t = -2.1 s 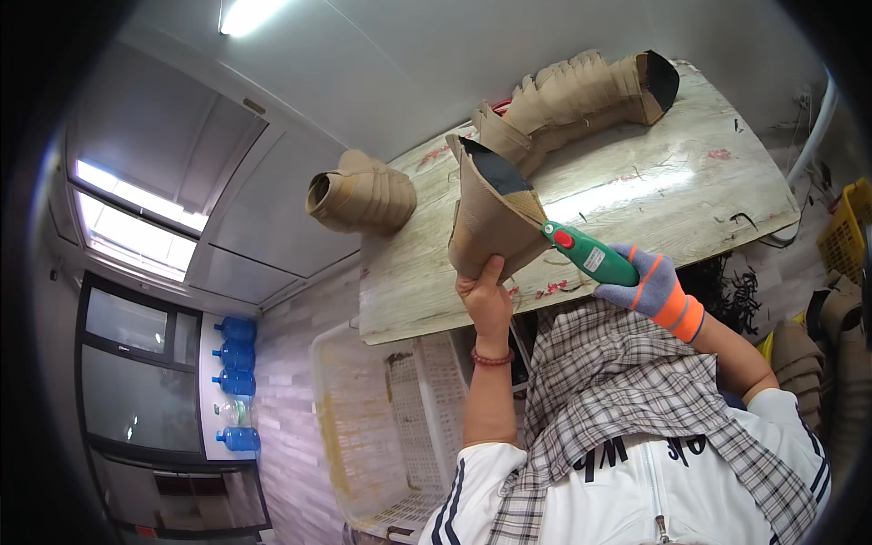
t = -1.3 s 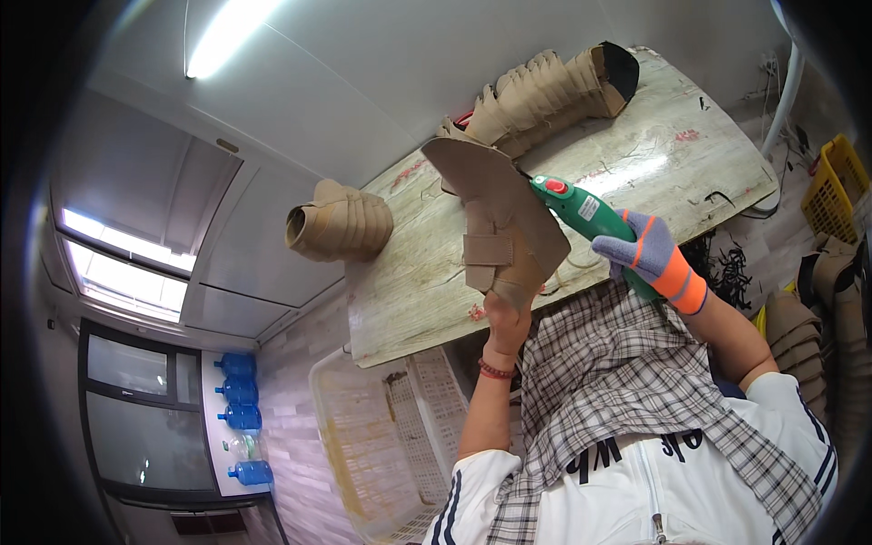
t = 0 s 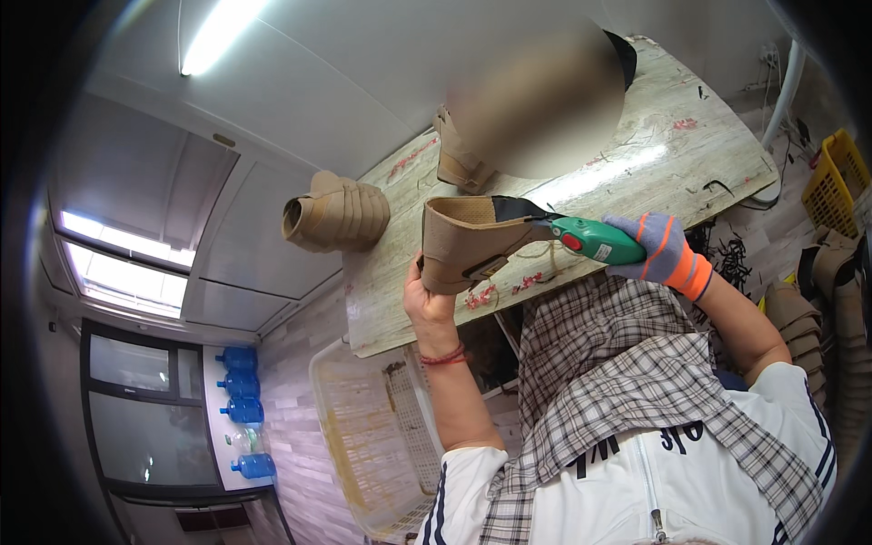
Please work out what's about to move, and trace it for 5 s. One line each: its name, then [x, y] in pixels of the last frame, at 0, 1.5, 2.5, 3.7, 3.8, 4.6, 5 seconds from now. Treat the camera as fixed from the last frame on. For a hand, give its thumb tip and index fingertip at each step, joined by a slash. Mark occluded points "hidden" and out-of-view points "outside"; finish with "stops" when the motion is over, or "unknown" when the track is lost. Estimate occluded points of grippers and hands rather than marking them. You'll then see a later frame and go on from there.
green electric scissors: [594, 241] [604, 226] [614, 219] [591, 248] [591, 248] [571, 261] [566, 219]
tan boot upper: [470, 240] [297, 204] [304, 194] stops
tan boot upper: hidden hidden [463, 152] [448, 271] [449, 271] [462, 260] [443, 229]
tan boot upper: hidden hidden hidden [454, 237] [455, 237] [483, 218] [466, 207]
left hand: [415, 253]/[423, 236] [288, 230]/[272, 207] [462, 184]/[460, 183] [392, 274]/[405, 256] [393, 274]/[406, 256] [414, 264]/[432, 240] [446, 255]/[438, 237]
right hand: [615, 270]/[608, 221] [613, 262]/[617, 224] [620, 252]/[629, 223] [612, 277]/[608, 227] [612, 278]/[607, 228] [588, 300]/[579, 245] [576, 259]/[581, 219]

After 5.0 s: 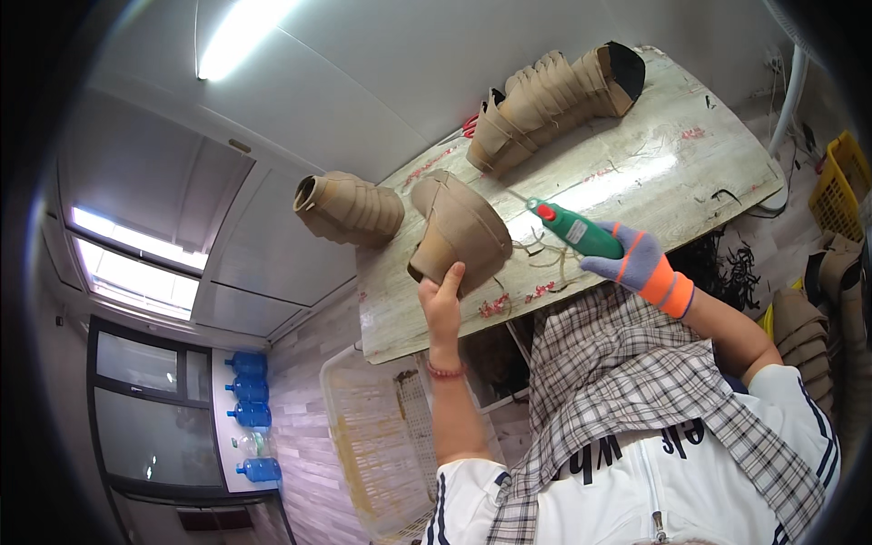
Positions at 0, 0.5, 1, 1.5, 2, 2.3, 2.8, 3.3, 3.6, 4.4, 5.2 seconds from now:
green electric scissors: [574, 229] [596, 230] [591, 255] [593, 269] [575, 277] [566, 273] [609, 228] [615, 229] [614, 227] [622, 217] [572, 225]
tan boot upper: [456, 238] [390, 219] [451, 258] [466, 261] [466, 259] [460, 252] [407, 209] [417, 177] [251, 164] [311, 193] [311, 193]
tan boot upper: [480, 215] [438, 195] [438, 195] [438, 195] [438, 195] [438, 195] [438, 195] [403, 178] [263, 159] hidden hidden
tan boot upper: hidden hidden hidden hidden hidden hidden hidden hidden hidden [494, 146] [472, 227]
left hand: [459, 263]/[451, 246] [387, 230]/[387, 236] [391, 267]/[401, 250] [415, 259]/[424, 247] [415, 265]/[431, 244] [434, 277]/[430, 251] [441, 243]/[428, 247] [410, 195]/[412, 192] [268, 201]/[258, 191] [479, 175]/[477, 178] [478, 255]/[468, 242]
right hand: [584, 267]/[588, 228] [601, 266]/[608, 227] [609, 284]/[605, 237] [611, 300]/[603, 249] [595, 313]/[585, 259] [583, 312]/[572, 258] [615, 268]/[618, 230] [622, 266]/[627, 229] [620, 264]/[624, 228] [625, 251]/[633, 218] [581, 258]/[587, 224]

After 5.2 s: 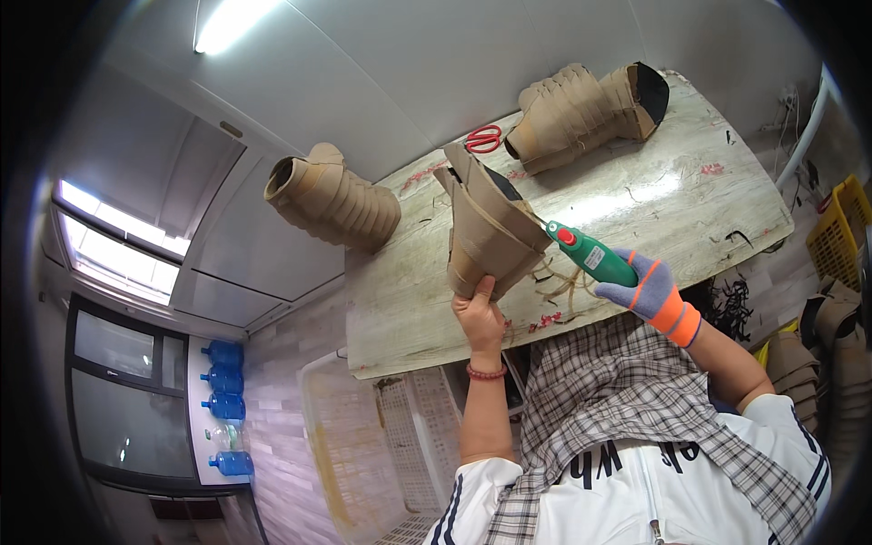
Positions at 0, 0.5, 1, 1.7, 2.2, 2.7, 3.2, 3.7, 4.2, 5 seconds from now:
green electric scissors: [590, 255] [615, 238] [610, 231] [630, 252] [625, 272] [610, 287] [603, 260] [623, 268] [601, 281] [629, 235]
tan boot upper: [484, 245] [509, 231] [508, 252] [472, 260] [475, 274] [488, 274] [470, 257] [393, 290] [496, 244] [527, 232]
tan boot upper: [499, 202] [546, 178] [549, 184] [512, 219] [512, 233] [530, 228] [521, 230] [445, 298] stops
left hand: [488, 277]/[478, 261] [539, 290]/[536, 282] [531, 309]/[530, 305] [413, 263]/[427, 245] [418, 272]/[434, 256] [435, 270]/[453, 252] [467, 294]/[460, 276] [416, 304]/[404, 305] [487, 284]/[470, 259] [541, 306]/[542, 301]
right hand: [598, 292]/[604, 255] [617, 270]/[621, 255] [615, 261]/[613, 258] [638, 288]/[643, 245] [638, 306]/[641, 256] [620, 325]/[621, 268] [610, 299]/[615, 259] [630, 302]/[637, 269] [611, 326]/[613, 281] [638, 269]/[636, 262]

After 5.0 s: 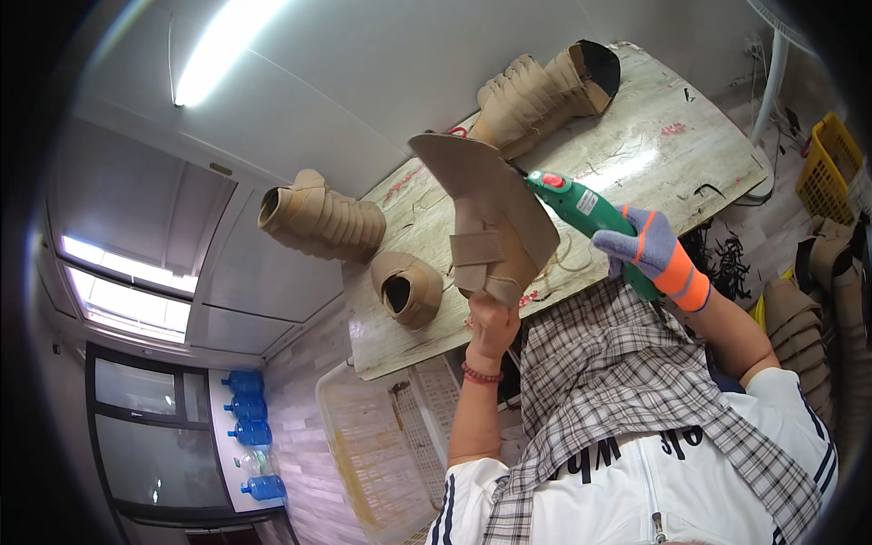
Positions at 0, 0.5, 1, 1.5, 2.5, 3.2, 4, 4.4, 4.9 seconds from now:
green electric scissors: [582, 207] [602, 239] [597, 256] [576, 280] [610, 254] [638, 234] [628, 223] [583, 242] [586, 222]
tan boot upper: [490, 222] [455, 255] [464, 259] [466, 249] [345, 318] [366, 304] stops
tan boot upper: hidden hidden hidden hidden hidden [502, 122] [467, 178] [475, 234] [486, 231]
tan boot upper: hidden hidden hidden hidden hidden hidden [490, 154] [491, 187] [486, 158]
left hand: [516, 290]/[515, 286] [400, 267]/[410, 248] [413, 264]/[423, 250] [419, 259]/[427, 242] [359, 327]/[349, 324] [435, 237]/[428, 226] [482, 206]/[474, 192] [498, 268]/[489, 252] [532, 287]/[527, 277]
right hand: [594, 237]/[596, 232] [615, 270]/[612, 225] [617, 286]/[609, 237] [597, 314]/[584, 260] [625, 288]/[615, 246] [644, 268]/[646, 228] [628, 259]/[635, 225] [593, 281]/[597, 241] [592, 256]/[595, 232]

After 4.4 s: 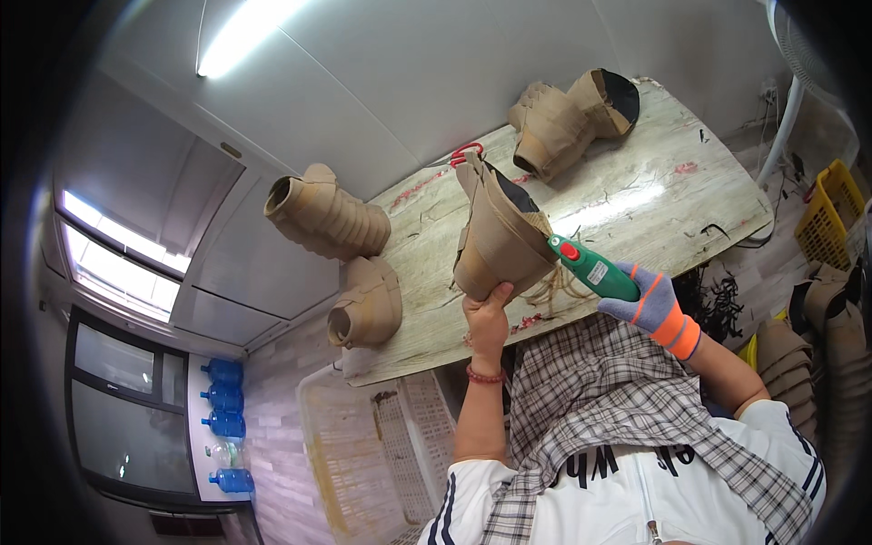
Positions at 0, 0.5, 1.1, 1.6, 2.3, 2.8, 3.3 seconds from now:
green electric scissors: [593, 268] [600, 249] [615, 259] [605, 280] [581, 278] [620, 248] [622, 248]
tan boot upper: [493, 248] [503, 246] [464, 288] [466, 291] [478, 279] [306, 267] [276, 182]
tan boot upper: [510, 204] [507, 175] [483, 237] [482, 240] [496, 224] [345, 233] [305, 193]
left hand: [507, 284]/[500, 268] [538, 307]/[534, 297] [420, 283]/[432, 263] [408, 281]/[424, 263] [433, 276]/[448, 255] [342, 305]/[307, 289] [271, 199]/[265, 193]
right hand: [600, 306]/[606, 269] [603, 282]/[606, 260] [622, 293]/[626, 248] [622, 310]/[620, 265] [590, 317]/[590, 265] [625, 285]/[628, 249] [627, 283]/[630, 250]

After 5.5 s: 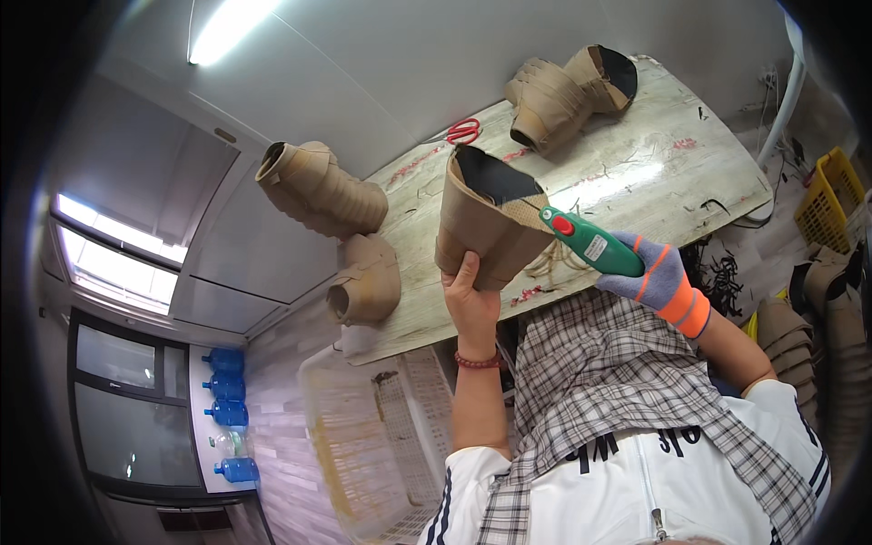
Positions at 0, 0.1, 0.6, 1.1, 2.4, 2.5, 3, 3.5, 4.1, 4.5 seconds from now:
green electric scissors: [591, 244] [591, 249] [590, 234] [602, 201] [584, 279] [581, 278] [608, 246] [612, 240] [622, 231] [634, 221]
tan boot upper: [488, 221] [493, 219] [485, 211] [521, 225] [487, 256] [479, 257] [222, 220] [293, 165] [289, 171] [295, 162]
left hand: [468, 254]/[456, 227] [482, 257]/[469, 231] [523, 268]/[521, 258] [530, 291]/[528, 271] [441, 263]/[452, 245] [443, 271]/[449, 251] [237, 253]/[223, 241] [287, 151]/[264, 128] [279, 180]/[256, 165] [302, 174]/[279, 172]
right hand: [600, 283]/[602, 234] [600, 291]/[603, 242] [597, 276]/[601, 237] [608, 235]/[609, 216] [597, 313]/[586, 259] [596, 310]/[587, 260] [617, 284]/[614, 240] [621, 278]/[617, 234] [629, 266]/[630, 224] [639, 258]/[644, 218]

